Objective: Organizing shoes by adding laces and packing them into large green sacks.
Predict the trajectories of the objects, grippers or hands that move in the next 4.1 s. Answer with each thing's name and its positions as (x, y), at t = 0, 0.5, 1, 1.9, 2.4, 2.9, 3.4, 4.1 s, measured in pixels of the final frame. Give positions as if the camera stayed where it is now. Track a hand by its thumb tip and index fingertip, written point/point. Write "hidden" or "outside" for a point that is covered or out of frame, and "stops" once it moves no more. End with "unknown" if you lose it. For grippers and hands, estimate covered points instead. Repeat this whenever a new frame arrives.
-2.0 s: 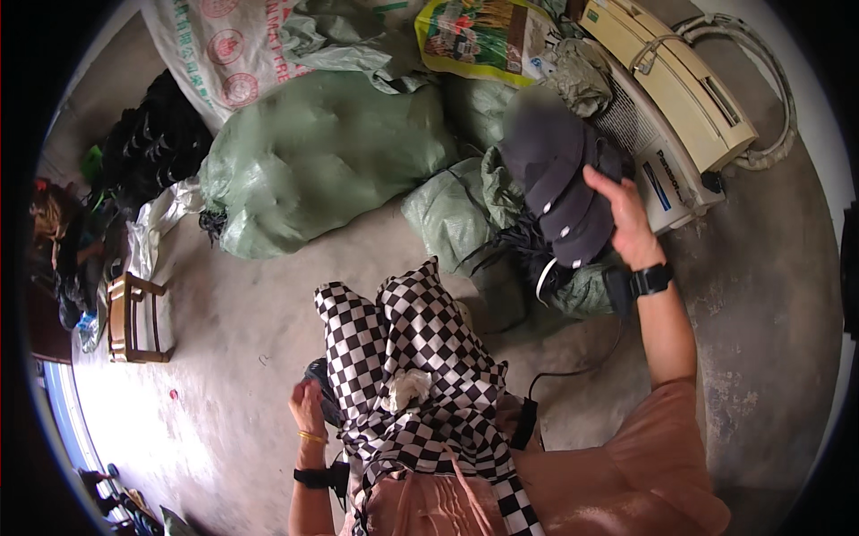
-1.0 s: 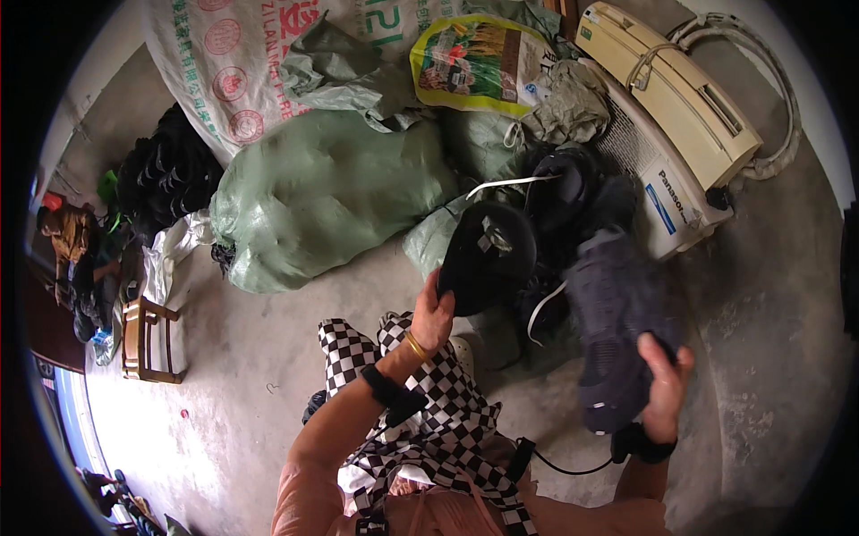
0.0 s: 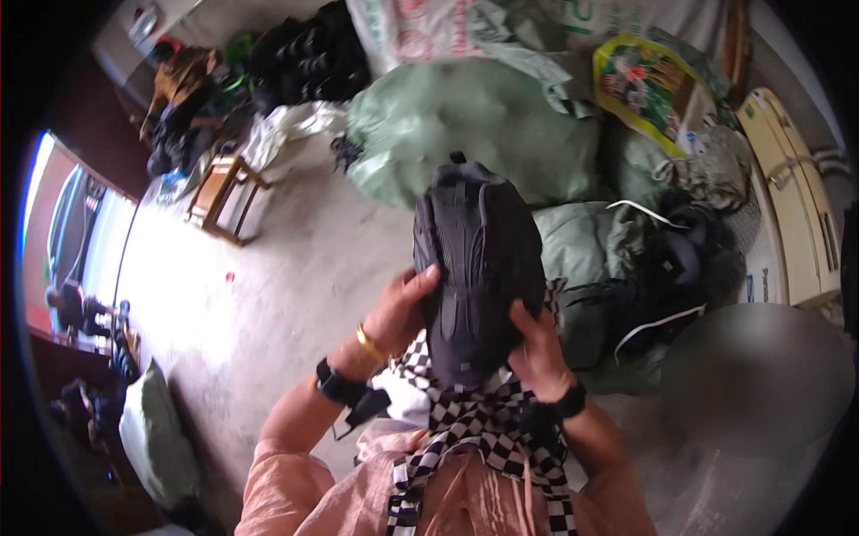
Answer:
stack of dark shoe uppers: (476, 268) (452, 301) (451, 307) (464, 307) stops
left hand: (434, 264)/(464, 261) (434, 316)/(425, 304) (448, 343)/(401, 288) (465, 378)/(440, 333) (404, 437)/(399, 434) (403, 419)/(396, 409) (436, 436)/(436, 430) (362, 446)/(365, 435)
right hand: (520, 297)/(498, 285) (505, 308)/(519, 315) (449, 251)/(461, 232) (498, 400)/(484, 394) (513, 421)/(508, 417) (509, 407)/(510, 403) (509, 410)/(512, 404) (528, 447)/(522, 436)

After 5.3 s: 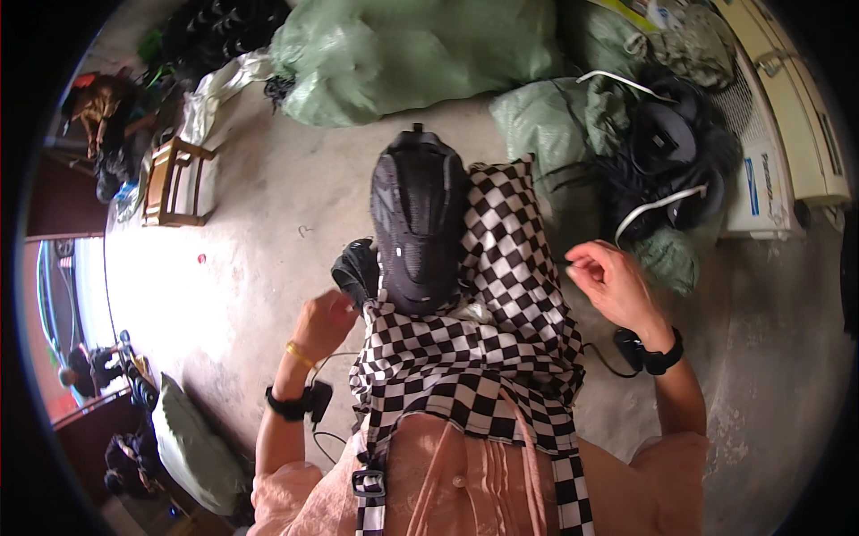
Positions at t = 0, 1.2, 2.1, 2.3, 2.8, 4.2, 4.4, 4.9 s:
stack of dark shoe uppers: (419, 221) (419, 221) (429, 212) (423, 202) (589, 76) (677, 130) (681, 124) (675, 141)
laced black shoe uppers: (356, 271) (363, 279) (341, 242) (341, 242) hidden hidden hidden hidden
left hand: (353, 314)/(348, 308) (348, 287)/(341, 298) (420, 229)/(392, 215) (417, 217)/(381, 204) (568, 143)/(541, 70) (642, 128)/(642, 94) (643, 124)/(643, 92) (619, 80)/(609, 96)
right hand: (573, 273)/(573, 260) (625, 218)/(625, 205) (548, 217)/(545, 191) (458, 195)/(467, 163) (616, 133)/(606, 118) (691, 150)/(707, 138) (662, 154)/(666, 134) (659, 130)/(655, 121)

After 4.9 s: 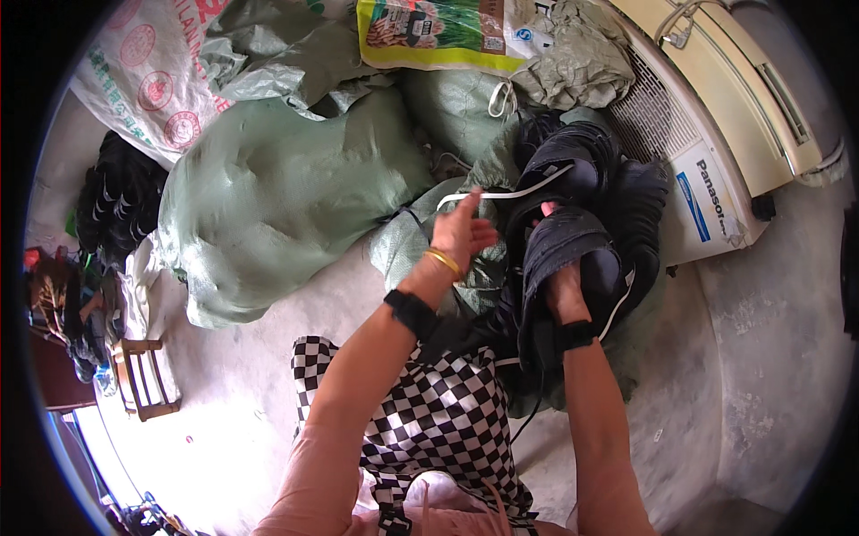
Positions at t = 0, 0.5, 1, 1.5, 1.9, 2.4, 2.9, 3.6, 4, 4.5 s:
stack of dark shoe uppers: (564, 268) (537, 262) (544, 258) (554, 256) (549, 257) (562, 254) stops
white tying strap: (505, 194) (499, 187) (504, 177) (527, 191) (574, 273) (568, 229) (595, 228) (622, 247) stops
left hand: (479, 193)/(480, 206) (482, 179)/(483, 181) (517, 197)/(516, 195) (534, 253)/(540, 208) (562, 261)/(573, 241) (579, 227)/(588, 228) (609, 209)/(616, 232) (620, 263)/(613, 268) (607, 263)/(606, 275) (618, 247)/(633, 246)
right hand: (551, 225)/(545, 209) (531, 218)/(520, 209) (539, 224)/(528, 211) (556, 239)/(549, 225) (590, 249)/(585, 240) (594, 290)/(584, 296) (595, 299)/(595, 292) (628, 243)/(623, 245) (619, 272)/(621, 269) (626, 231)/(611, 238)

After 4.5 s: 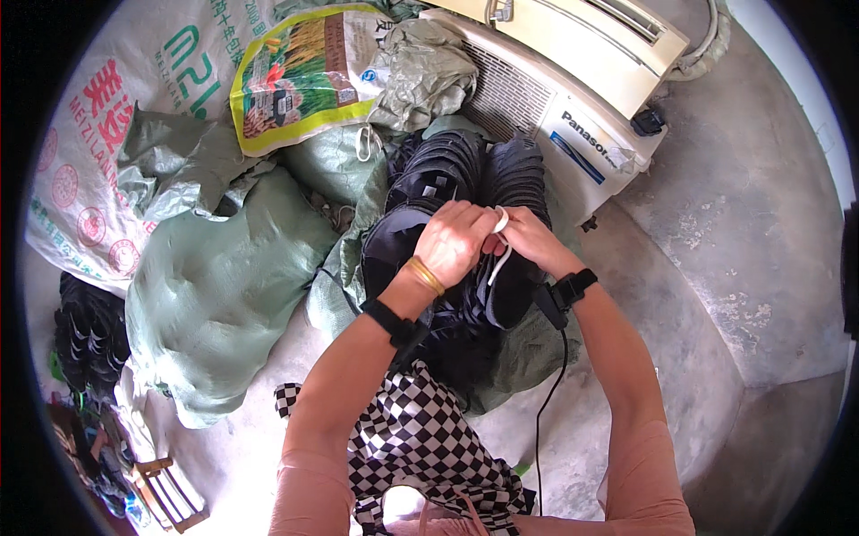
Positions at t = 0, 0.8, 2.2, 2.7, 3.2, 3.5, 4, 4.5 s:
white tying strap: (501, 230) (471, 214) (494, 214) (490, 208) (489, 196) (437, 228) hidden hidden
left hand: (483, 232)/(496, 225) (383, 233)/(382, 230) (489, 211)/(493, 218) (491, 224)/(497, 212) (483, 205)/(475, 201) (442, 251)/(430, 252) (325, 446)/(307, 434) (320, 487)/(283, 475)
right hand: (493, 214)/(484, 226) (590, 208)/(598, 206) (573, 258)/(574, 254) (504, 206)/(491, 194) (512, 194)/(510, 192) (509, 199)/(505, 188) (420, 427)/(414, 425) (371, 451)/(365, 452)

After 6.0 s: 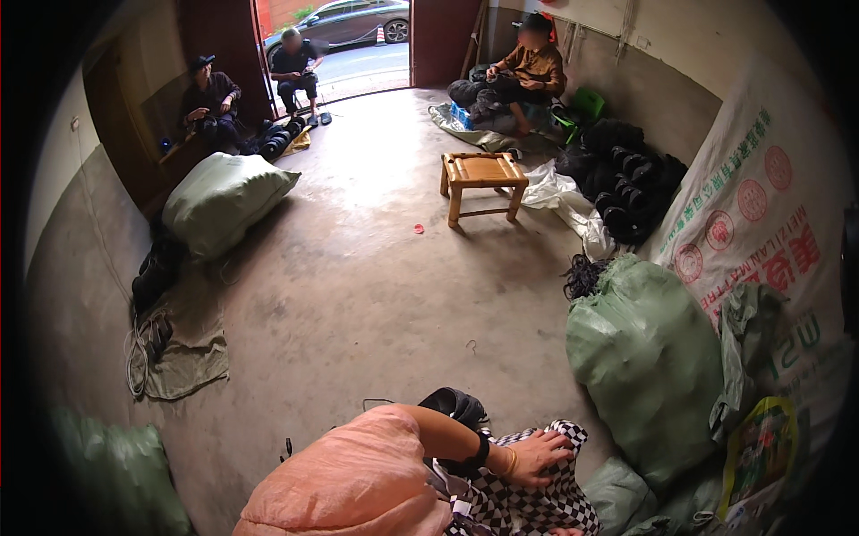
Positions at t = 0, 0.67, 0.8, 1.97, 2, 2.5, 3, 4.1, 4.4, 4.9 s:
left hand: (545, 479)/(572, 454) (547, 484)/(573, 460) (546, 482)/(573, 458) (640, 385)/(651, 323) (645, 388)/(654, 324) (623, 384)/(656, 283) (600, 503)/(702, 268) (505, 471)/(523, 441) stops

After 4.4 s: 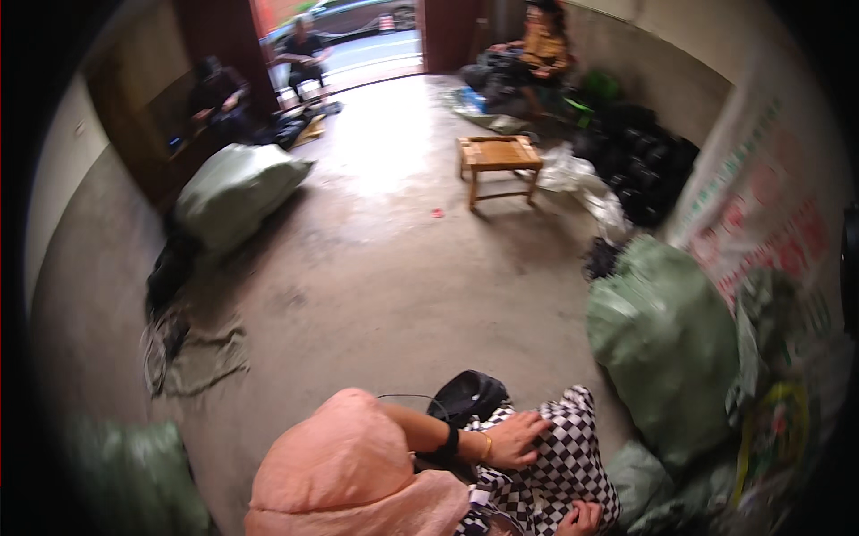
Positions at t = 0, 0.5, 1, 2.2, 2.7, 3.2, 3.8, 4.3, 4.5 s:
laced black shoe uppers: (467, 399) (467, 399) (467, 399) (467, 399) (469, 401) (476, 386) (616, 348) outside outside
left hand: (530, 451)/(548, 421) (534, 450)/(549, 419) (534, 450)/(549, 418) (493, 391)/(494, 371) (450, 411)/(442, 402) (472, 391)/(467, 387) (607, 311)/(618, 319) outside outside
right hand: (579, 508)/(578, 501) (581, 504)/(579, 499) (579, 505)/(579, 498) (580, 512)/(578, 505) (580, 517)/(579, 510) (575, 522)/(574, 515) (582, 531)/(587, 523) outside outside

